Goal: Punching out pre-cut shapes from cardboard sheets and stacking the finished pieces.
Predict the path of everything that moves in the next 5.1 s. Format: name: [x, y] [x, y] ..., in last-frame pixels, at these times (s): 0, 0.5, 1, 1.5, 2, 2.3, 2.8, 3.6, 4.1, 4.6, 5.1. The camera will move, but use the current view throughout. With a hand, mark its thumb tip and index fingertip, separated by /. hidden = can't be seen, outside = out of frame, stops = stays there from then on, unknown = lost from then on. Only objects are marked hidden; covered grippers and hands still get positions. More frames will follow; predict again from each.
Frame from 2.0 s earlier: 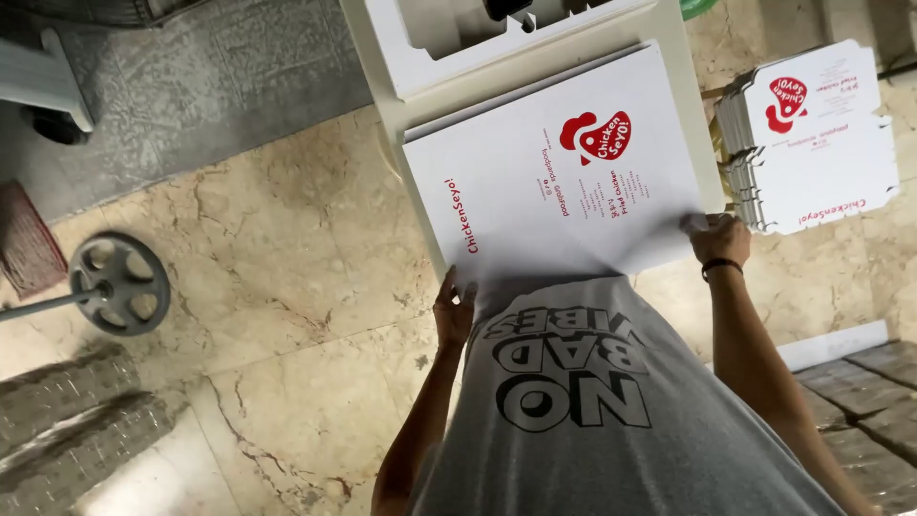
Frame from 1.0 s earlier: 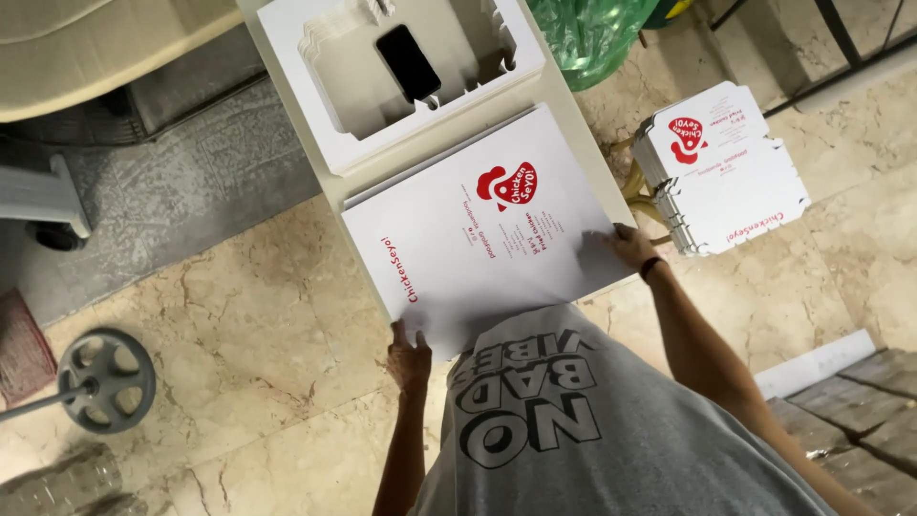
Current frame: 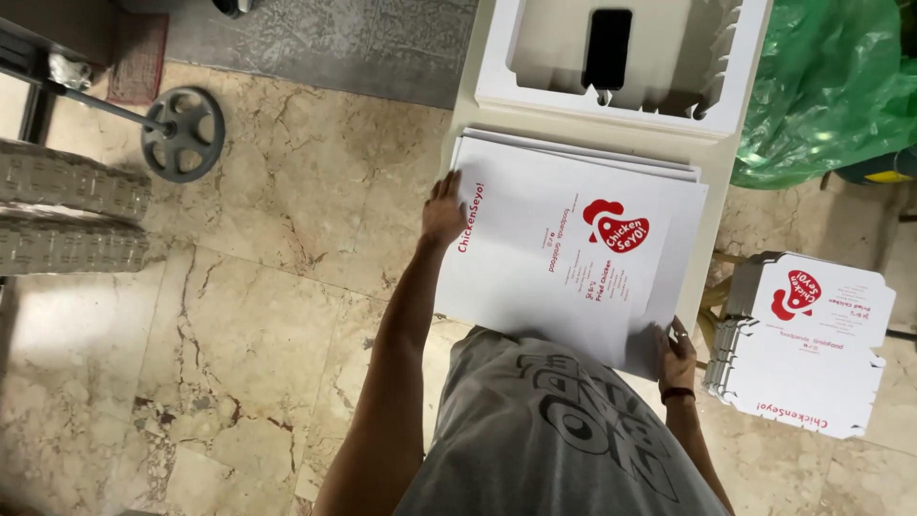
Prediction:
printed white cardboard box blank: [569, 251] [561, 261] [542, 256] [544, 236] [543, 240] [545, 246] [566, 244] [546, 271] [540, 272] [543, 279] [553, 273]
left hand: [463, 205]/[460, 171] [480, 167]/[485, 151] [461, 163]/[468, 156] [465, 151]/[461, 138] [441, 197]/[451, 191] [443, 257]/[443, 248] [461, 249]/[459, 237] [446, 285]/[425, 253] [620, 331]/[612, 262] [607, 337]/[640, 281] [605, 329]/[637, 283]
right hand: [657, 329]/[673, 317] [654, 350]/[673, 342] [633, 342]/[651, 345] [627, 344]/[643, 343] [636, 340]/[646, 337] [656, 365]/[664, 379] [642, 365]/[602, 382] [629, 364]/[628, 362] [616, 358]/[626, 386] [681, 258]/[668, 278] [658, 252]/[667, 273]

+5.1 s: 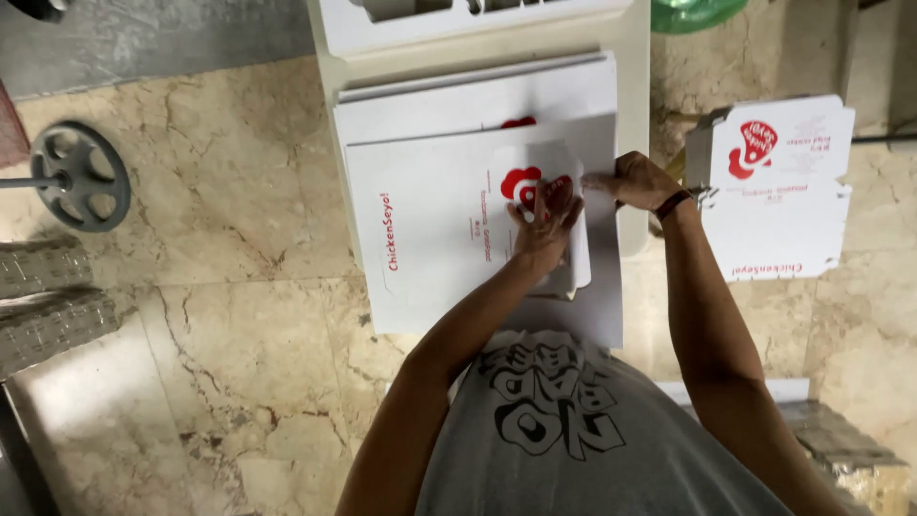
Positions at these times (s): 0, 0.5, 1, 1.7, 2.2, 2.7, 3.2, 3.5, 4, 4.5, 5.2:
left hand: [558, 264]/[576, 207] [514, 253]/[528, 197] [497, 264]/[530, 226] [479, 292]/[518, 254] [485, 270]/[525, 247] [477, 271]/[526, 247] [472, 281]/[517, 256] [468, 283]/[509, 255] [452, 297]/[478, 258] [451, 282]/[476, 256] [416, 302]/[437, 253]
right hand: [581, 177]/[598, 194] [504, 210]/[504, 195] [657, 309]/[644, 300] [539, 304]/[536, 295] [508, 310]/[513, 306] [544, 306]/[537, 295] [488, 314]/[493, 311] [501, 305]/[509, 304] [485, 304]/[490, 305] [485, 315]/[494, 305] [420, 332]/[431, 329]

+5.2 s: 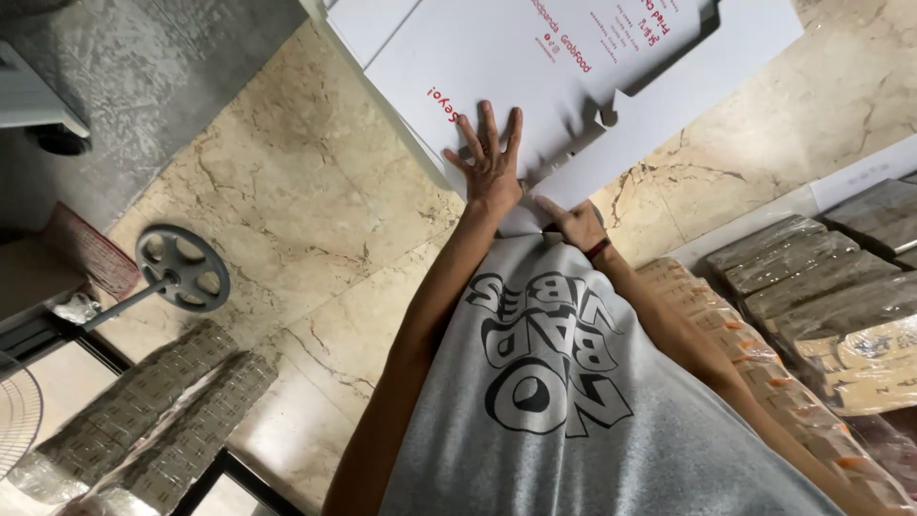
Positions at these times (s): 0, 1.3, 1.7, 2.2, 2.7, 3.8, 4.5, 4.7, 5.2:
printed white cardboard box blank: [559, 50] [637, 38] [531, 29] [525, 62] [516, 56] [515, 67] [519, 72] [517, 60] [512, 60]
left hand: [517, 188]/[515, 113] [524, 61]/[514, 48] [445, 170]/[434, 139] [534, 199]/[529, 197] [606, 98]/[572, 40] [636, 48]/outside [652, 43]/outside [650, 46]/outside [639, 57]/outside
right hand: [538, 213]/[546, 209] [664, 206]/[670, 171] outside outside outside outside outside outside [658, 30]/[684, 21]

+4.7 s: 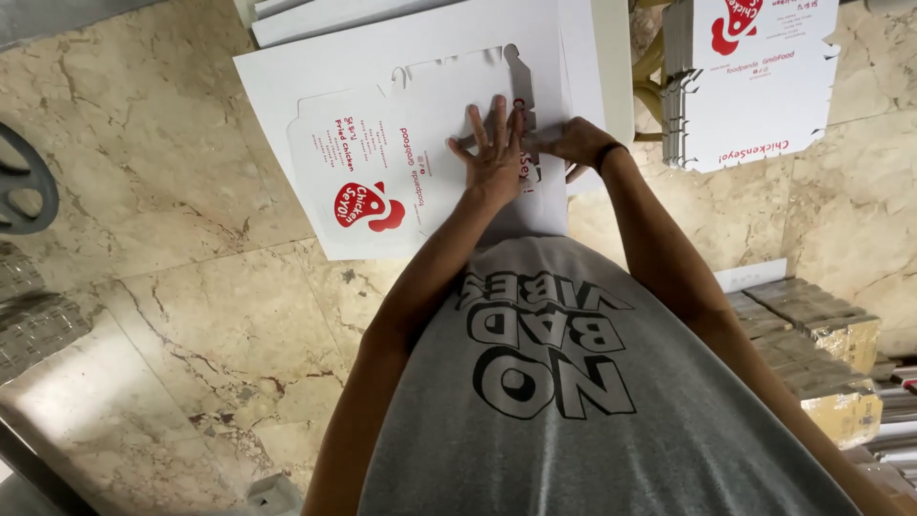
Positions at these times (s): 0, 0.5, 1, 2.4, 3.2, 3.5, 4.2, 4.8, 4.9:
printed white cardboard box blank: [413, 146] [412, 141] [411, 140] [421, 136] [453, 128] [448, 127] [455, 119] stops
left hand: [519, 174]/[517, 110] [510, 180]/[524, 134] [510, 179]/[525, 132] [320, 242]/[312, 226] [348, 235]/[333, 230] [534, 195]/[508, 133] [546, 175]/[561, 118] [539, 175]/[559, 117] [534, 172]/[559, 117]
right hand: [517, 145]/[549, 147] [526, 167]/[548, 166] [529, 168]/[553, 162] [535, 208]/[537, 208] [593, 186]/[579, 187] [578, 176]/[578, 193] [609, 168]/[585, 195] [567, 182]/[559, 211] [566, 181]/[558, 211]

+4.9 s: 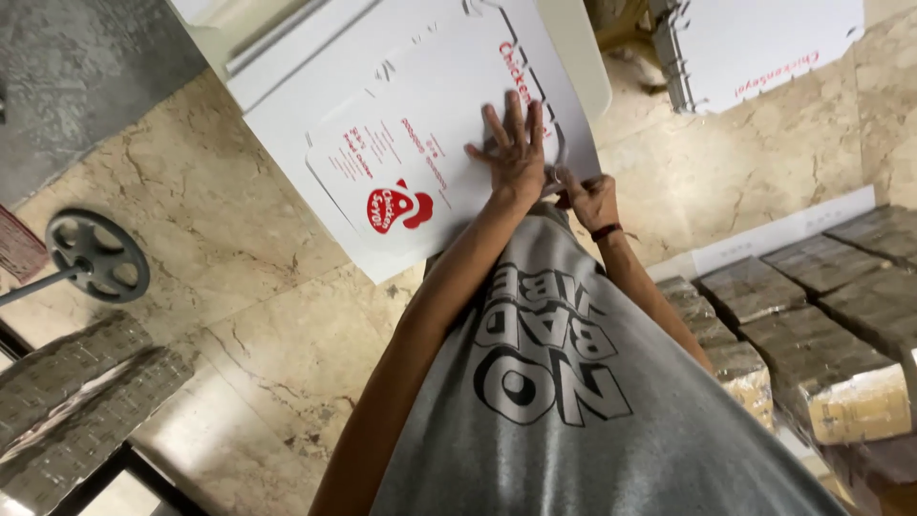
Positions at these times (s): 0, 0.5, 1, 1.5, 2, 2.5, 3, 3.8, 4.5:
printed white cardboard box blank: [433, 126] [425, 123] [435, 133] [432, 135] [442, 135] [443, 143] [443, 130] [444, 132] [442, 125]
left hand: [525, 158]/[537, 97] [514, 155]/[528, 101] [497, 170]/[526, 116] [499, 198]/[507, 136] [468, 203]/[478, 143] [471, 206]/[476, 143] [363, 231]/[318, 212] [374, 238]/[349, 238] [328, 237]/[286, 228]
right hand: [555, 160]/[555, 192] [542, 172]/[550, 191] [544, 172]/[539, 200] [508, 197]/[517, 221] [501, 199]/[494, 216] [480, 215]/[479, 244] [566, 181]/[567, 185] [541, 80]/[577, 64] [547, 41]/[573, 6]

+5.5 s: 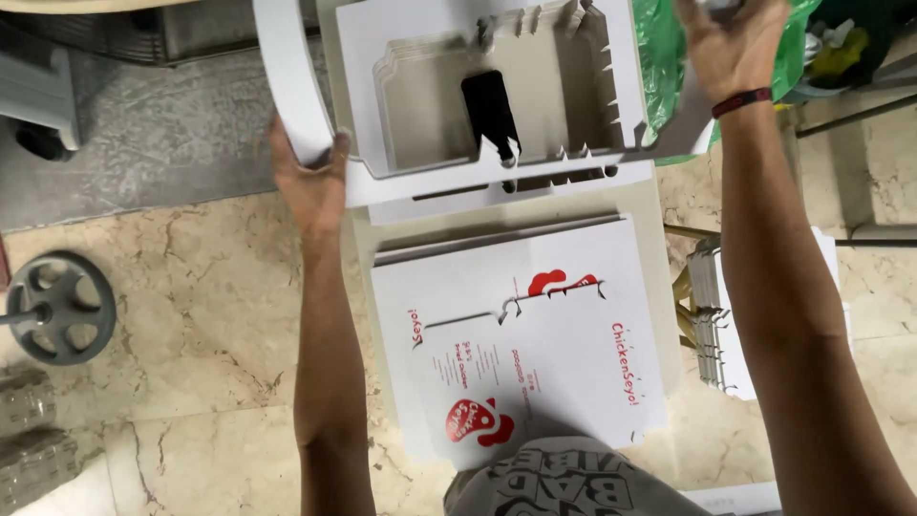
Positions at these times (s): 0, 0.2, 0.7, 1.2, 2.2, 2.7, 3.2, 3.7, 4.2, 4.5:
printed white cardboard box blank: [537, 380] [537, 380] [537, 380] [537, 380] [537, 380] [537, 380] [537, 380] [520, 349] [533, 355] [570, 387]
white cardboard offcut frame: [494, 50] [494, 112] [492, 110] [484, 107] stops
left hand: [342, 136]/[285, 107] [394, 173]/[351, 160] [412, 223]/[419, 205] [432, 225]/[424, 162] unknown
right hand: outside [605, 106]/[646, 72] [594, 189]/[599, 185] [581, 219]/[590, 186] [605, 435]/[625, 407] [552, 454]/[574, 435] [591, 440]/[615, 432] [614, 373]/[639, 351] [627, 368]/[643, 346] [683, 410]/[685, 398]

